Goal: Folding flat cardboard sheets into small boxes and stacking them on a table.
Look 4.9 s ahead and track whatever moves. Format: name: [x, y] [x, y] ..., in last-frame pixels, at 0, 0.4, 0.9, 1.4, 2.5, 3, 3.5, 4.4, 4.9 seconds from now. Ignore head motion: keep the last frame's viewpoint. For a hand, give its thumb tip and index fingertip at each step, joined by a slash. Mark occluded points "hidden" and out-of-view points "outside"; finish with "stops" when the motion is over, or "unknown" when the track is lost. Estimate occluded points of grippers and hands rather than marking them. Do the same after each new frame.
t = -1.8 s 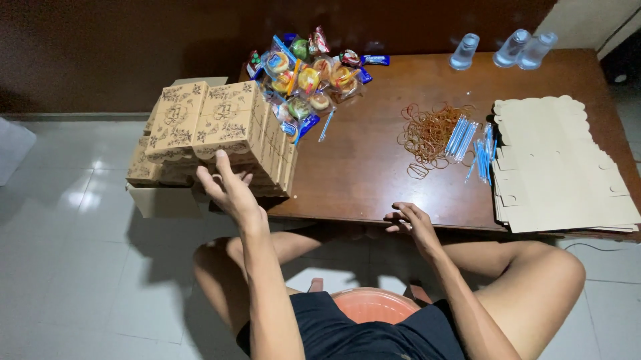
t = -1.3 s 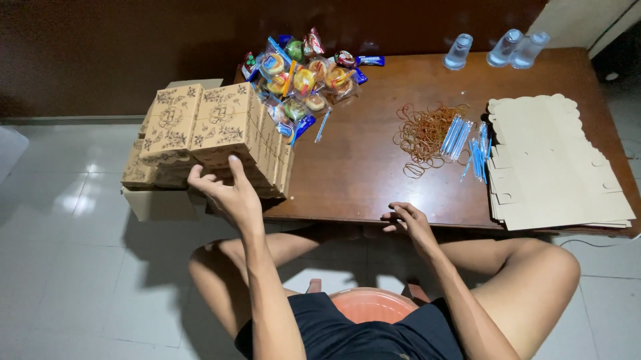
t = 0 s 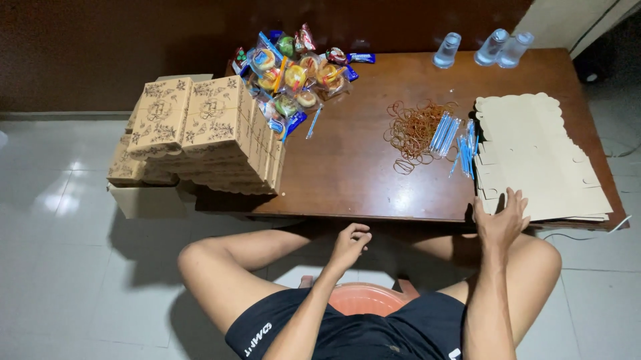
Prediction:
scalloped cardboard box sheet: [531, 159] [531, 159] [531, 162] [528, 162] [427, 153] [374, 179] [367, 178] [371, 177] [371, 173]
left hand: [369, 235]/[370, 232] [356, 228]/[356, 225] [356, 228]/[356, 227] [356, 228]/[356, 227] [357, 226]/[358, 226] [358, 214]/[368, 222] [350, 213]/[351, 213] [354, 216]/[342, 208] [338, 214]/[319, 202]
right hand: [478, 201]/[509, 189] [478, 200]/[500, 189] [485, 198]/[501, 195] [504, 204]/[513, 203] [422, 199]/[423, 188] [359, 230]/[357, 222] [360, 234]/[356, 216] [362, 223]/[361, 215] [352, 215]/[356, 208]

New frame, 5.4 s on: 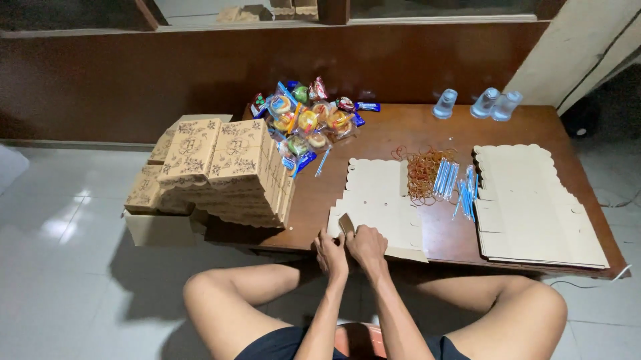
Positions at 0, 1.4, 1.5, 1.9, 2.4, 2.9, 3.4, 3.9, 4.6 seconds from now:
left hand: [339, 234]/[323, 228] [353, 231]/[351, 228] [357, 230]/[354, 226] stops
right hand: [350, 233]/[357, 239] [372, 229]/[374, 233] [368, 229]/[370, 233] [364, 227]/[363, 230] [377, 226]/[375, 223] [360, 224]/[360, 224] [363, 227]/[361, 229] stops

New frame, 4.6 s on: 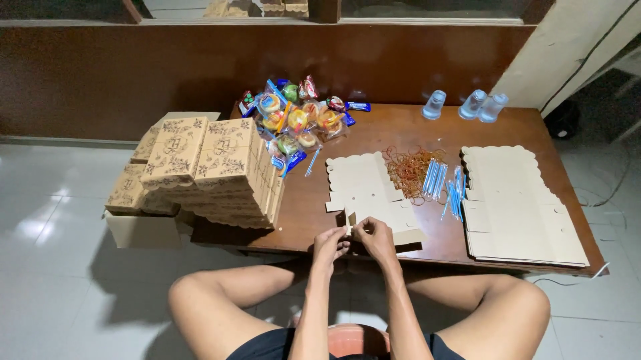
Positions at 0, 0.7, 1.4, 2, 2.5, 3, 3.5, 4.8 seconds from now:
left hand: [347, 228]/[348, 230] [347, 231]/[349, 231] [351, 231]/[351, 229] [353, 230]/[347, 228] [355, 225]/[343, 223] [343, 225]/[342, 223] [402, 243]/[400, 227] [387, 232]/[382, 238]
right hand: [355, 226]/[356, 229] [353, 231]/[355, 228] [355, 229]/[353, 224] [356, 231]/[352, 227] [352, 228]/[356, 227] [412, 223]/[422, 221] [406, 234]/[406, 224] [398, 230]/[397, 231]

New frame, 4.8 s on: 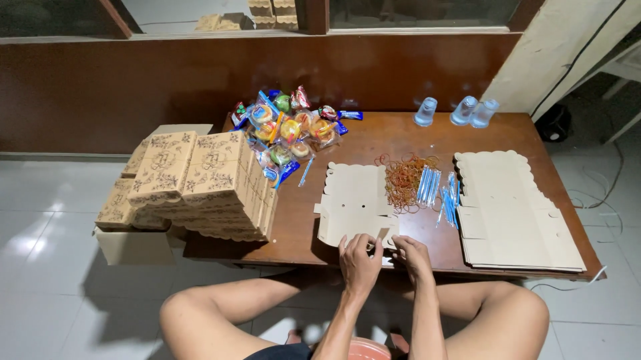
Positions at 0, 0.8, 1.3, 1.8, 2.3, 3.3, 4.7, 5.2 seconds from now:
right hand: [392, 237]/[392, 239] [382, 244]/[387, 233] [377, 242]/[383, 231] [375, 242]/[382, 234] [376, 243]/[382, 241] [374, 240]/[382, 239] [375, 236]/[374, 237] [374, 236]/[372, 238]

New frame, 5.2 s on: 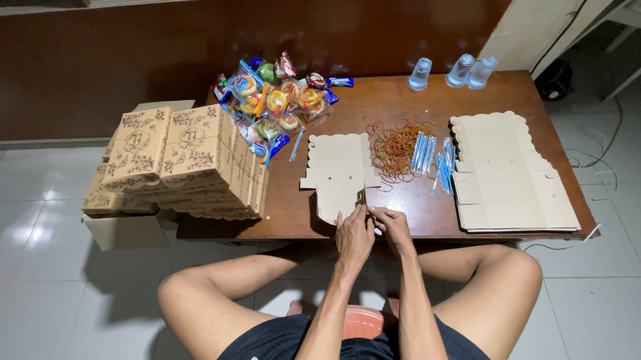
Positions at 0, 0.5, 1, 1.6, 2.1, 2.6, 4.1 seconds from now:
scalloped cardboard box sheet: [340, 182] [342, 182] [349, 183] [344, 190] [342, 192] [340, 195] [363, 200]
left hand: [370, 220]/[366, 206] [368, 220]/[367, 212] [373, 224]/[378, 220] [333, 201]/[305, 191] [327, 204]/[302, 197] [320, 200]/[302, 196] [331, 212]/[338, 206]
right hand: [366, 206]/[365, 208] [370, 204]/[369, 210] [371, 206]/[377, 202] [373, 210]/[373, 199] [377, 214]/[373, 202] [376, 215]/[371, 202] [340, 190]/[335, 184]

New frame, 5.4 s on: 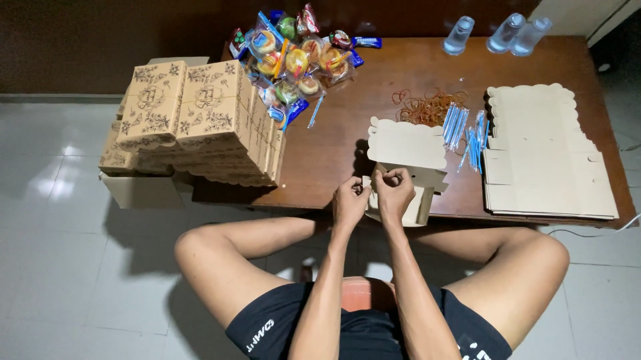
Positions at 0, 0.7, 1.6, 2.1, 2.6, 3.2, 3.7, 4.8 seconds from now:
scalloped cardboard box sheet: [403, 175] [391, 173] [388, 173] [382, 178] [387, 181] [390, 184] [387, 181] [379, 157]
left hand: [368, 189]/[367, 185] [362, 181]/[362, 180] [355, 179]/[356, 178] [353, 185]/[355, 184] [354, 187]/[358, 189] [357, 192]/[363, 194] [361, 188]/[355, 192] [343, 162]/[348, 172]
right hand: [379, 173]/[385, 176] [367, 181]/[365, 177] [361, 183]/[360, 177] [357, 190]/[355, 186] [360, 191]/[358, 194] [361, 192]/[358, 193] [371, 187]/[362, 185] [357, 160]/[346, 163]

